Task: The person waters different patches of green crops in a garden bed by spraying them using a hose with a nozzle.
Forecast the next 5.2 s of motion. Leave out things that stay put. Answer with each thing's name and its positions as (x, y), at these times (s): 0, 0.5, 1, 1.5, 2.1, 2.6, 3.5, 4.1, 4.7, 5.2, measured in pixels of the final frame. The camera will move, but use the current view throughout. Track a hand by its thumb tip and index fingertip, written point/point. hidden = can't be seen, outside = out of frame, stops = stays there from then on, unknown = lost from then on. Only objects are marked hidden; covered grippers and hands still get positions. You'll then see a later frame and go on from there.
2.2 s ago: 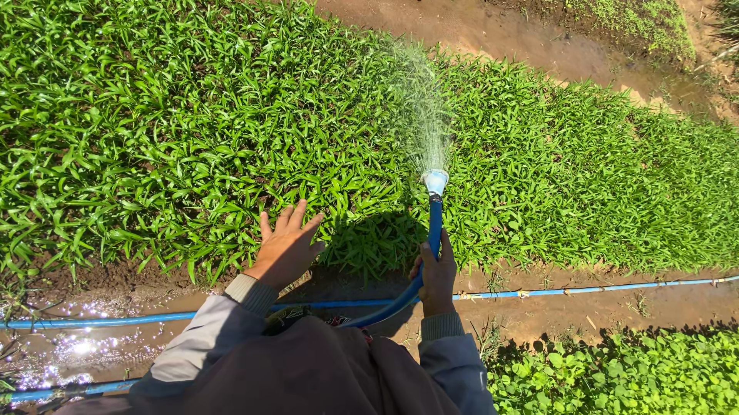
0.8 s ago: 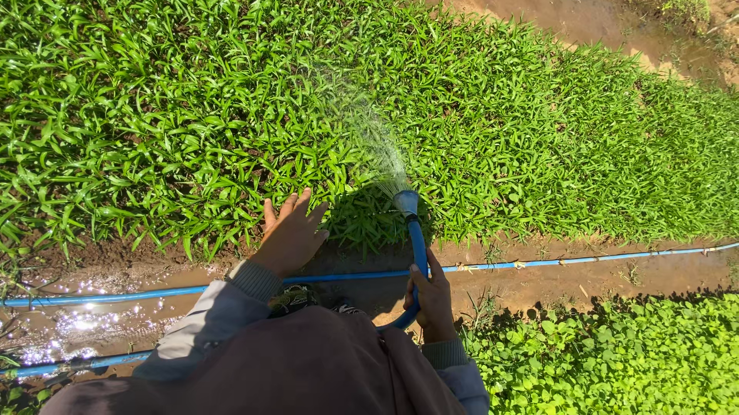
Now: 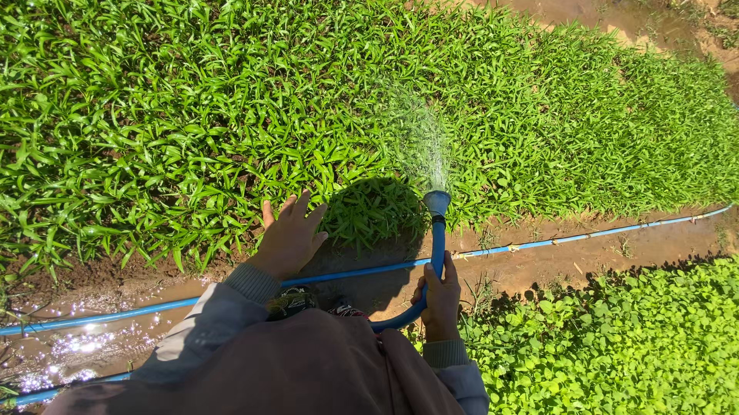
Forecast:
blue hose with spray nozzle: (439, 244) (441, 246) (449, 238) (468, 230) (480, 230) (463, 234) (451, 273) (456, 277) (472, 299) (473, 312)
left hand: (325, 237)/(322, 205) (342, 236)/(343, 204) (354, 232)/(356, 200) (368, 232)/(370, 201) (396, 234)/(396, 205) (397, 240)/(396, 211) (389, 266)/(388, 238) (398, 269)/(399, 240) (414, 278)/(420, 252) (423, 288)/(428, 262)
right hand: (428, 265)/(445, 251) (431, 268)/(447, 252) (438, 262)/(454, 245) (454, 256)/(471, 238) (469, 255)/(483, 236) (457, 260)/(468, 237) (446, 296)/(456, 279) (447, 297)/(459, 281) (460, 315)/(472, 302) (463, 328)/(474, 316)

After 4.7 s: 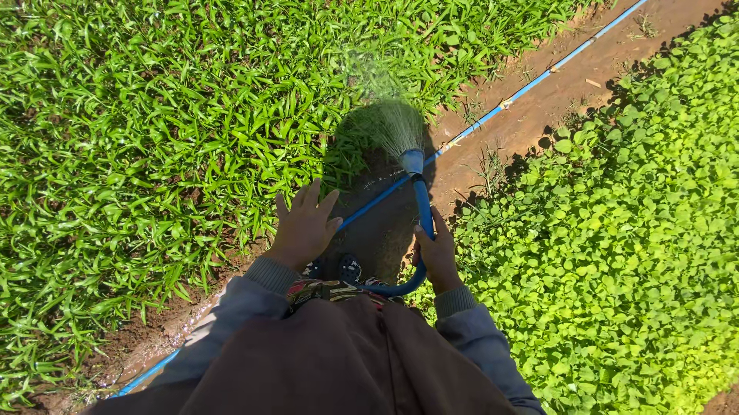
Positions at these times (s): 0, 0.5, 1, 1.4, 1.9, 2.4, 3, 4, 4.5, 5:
blue hose with spray nozzle: (424, 204) (432, 216) (439, 221) (435, 228) (447, 228) (447, 224) (427, 210) (371, 198) (321, 208) (313, 211)
left hand: (339, 221)/(334, 191) (354, 226)/(349, 196) (363, 232)/(357, 202) (369, 233)/(363, 203) (377, 231)/(371, 202) (375, 229)/(370, 200) (349, 229)/(340, 199) (308, 249)/(290, 228) (288, 265)/(265, 246) (284, 268)/(263, 253)
right hand: (416, 228)/(428, 206) (424, 238)/(437, 218) (432, 243)/(445, 224) (431, 250)/(440, 229) (441, 249)/(452, 230) (441, 248)/(452, 227) (423, 240)/(435, 214) (379, 212)/(379, 192) (330, 223)/(327, 201) (333, 225)/(332, 230)

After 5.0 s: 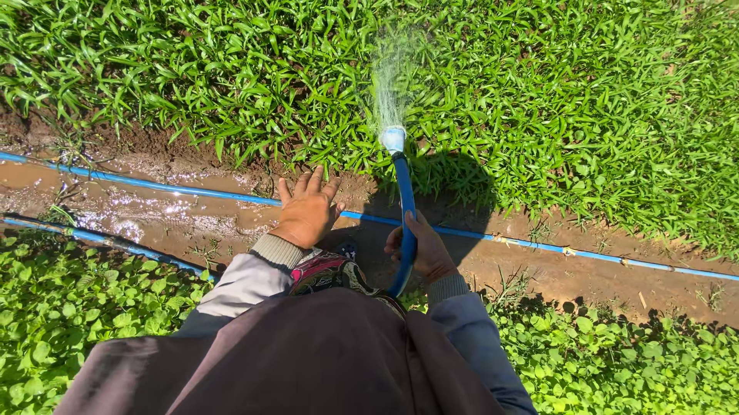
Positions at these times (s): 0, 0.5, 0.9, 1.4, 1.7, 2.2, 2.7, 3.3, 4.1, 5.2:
blue hose with spray nozzle: (405, 188) (419, 208) (404, 214) (456, 219) (449, 229) (475, 238) (491, 247) (435, 219) (430, 205) (450, 165)
left hand: (341, 207)/(336, 180) (342, 206)/(336, 181) (345, 205)/(337, 181) (350, 206)/(346, 182) (357, 208)/(353, 184) (367, 210)/(364, 183) (373, 211)/(372, 185) (369, 203)/(365, 175) (350, 183)/(343, 153) (381, 125)/(375, 95)
right hand: (411, 212)/(402, 215) (415, 219)/(413, 227) (407, 225)/(401, 229) (452, 228)/(448, 236) (450, 239)/(443, 243) (465, 250)/(463, 255) (480, 256)/(476, 262) (429, 243)/(426, 238) (424, 233)/(421, 228) (439, 203)/(443, 188)

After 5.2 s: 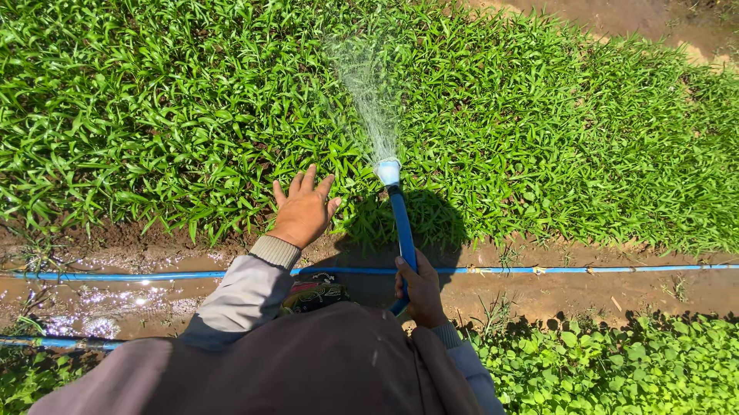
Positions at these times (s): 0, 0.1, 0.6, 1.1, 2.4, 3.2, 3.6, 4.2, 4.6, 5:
blue hose with spray nozzle: (403, 225) (402, 221) (418, 205) (426, 202) (468, 222) (475, 251) (476, 257) (476, 251) (473, 247) (470, 243)
left hand: (339, 201)/(330, 176) (339, 197)/(330, 172) (345, 189)/(338, 164) (355, 188)/(352, 165) (384, 198)/(383, 173) (400, 222)/(398, 199) (402, 227)/(400, 202) (398, 228)/(396, 203) (391, 227)/(389, 200) (388, 222)/(386, 197)
right hand: (399, 259)/(401, 244) (398, 255)/(398, 241) (408, 235)/(408, 231) (413, 230)/(413, 227) (447, 246)/(449, 241) (457, 273)/(455, 270) (457, 279)/(457, 277) (456, 277)/(456, 271) (452, 273)/(451, 270) (449, 269)/(451, 263)

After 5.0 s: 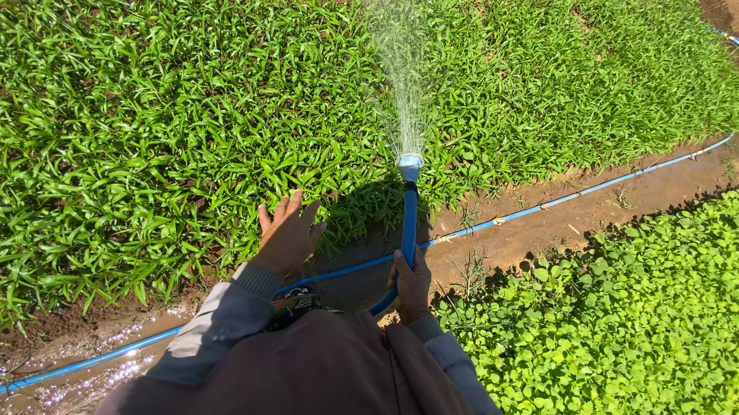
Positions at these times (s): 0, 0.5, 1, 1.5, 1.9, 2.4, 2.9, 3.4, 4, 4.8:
blue hose with spray nozzle: (410, 220) (391, 217) (383, 211) (390, 208) (400, 207) (408, 205) (411, 204) (381, 206) (329, 220) (352, 219)
left hand: (323, 225)/(315, 201) (318, 222)/(310, 199) (313, 218)/(304, 196) (316, 214)/(307, 192) (318, 212)/(309, 191) (320, 210)/(314, 189) (322, 209)/(314, 187) (308, 214)/(299, 193) (281, 226)/(272, 206) (278, 244)/(268, 222)
right hand: (398, 251)/(399, 244) (383, 251)/(385, 238) (378, 245)/(380, 232) (384, 241)/(384, 231) (390, 238)/(391, 230) (395, 236)/(396, 231) (398, 235)/(402, 224) (374, 238)/(375, 228) (336, 254)/(339, 234) (348, 248)/(348, 247)

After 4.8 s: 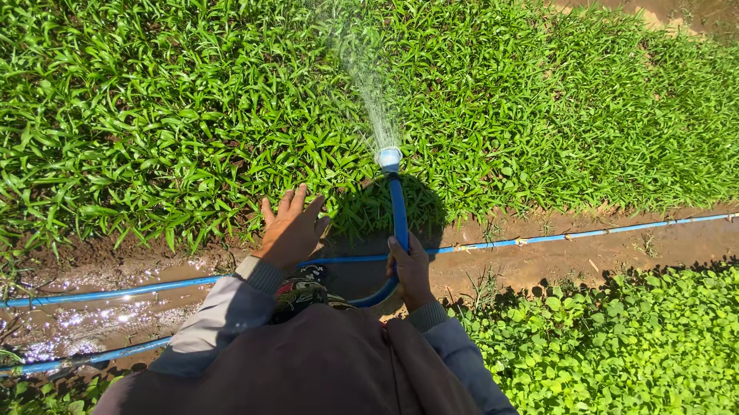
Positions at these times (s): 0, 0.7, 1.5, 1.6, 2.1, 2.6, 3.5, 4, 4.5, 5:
blue hose with spray nozzle: (400, 210) (393, 216) (435, 227) (435, 221) (420, 195) (391, 204) (418, 227) (423, 242) (436, 244) (443, 254)
left hand: (327, 220)/(320, 197) (342, 255)/(337, 230) (357, 268)/(351, 241) (368, 264)/(364, 236) (365, 246)/(358, 217) (343, 236)/(334, 207) (363, 219)/(360, 193) (370, 219)/(369, 193) (375, 221)/(376, 195) (380, 226)/(382, 200)
right hand: (391, 238)/(390, 237) (387, 239)/(388, 232) (428, 241)/(423, 241) (428, 236)/(422, 236) (412, 210)/(429, 194) (385, 225)/(397, 203) (402, 242)/(403, 247) (410, 252)/(409, 258) (418, 256)/(419, 258) (424, 264)/(423, 270)

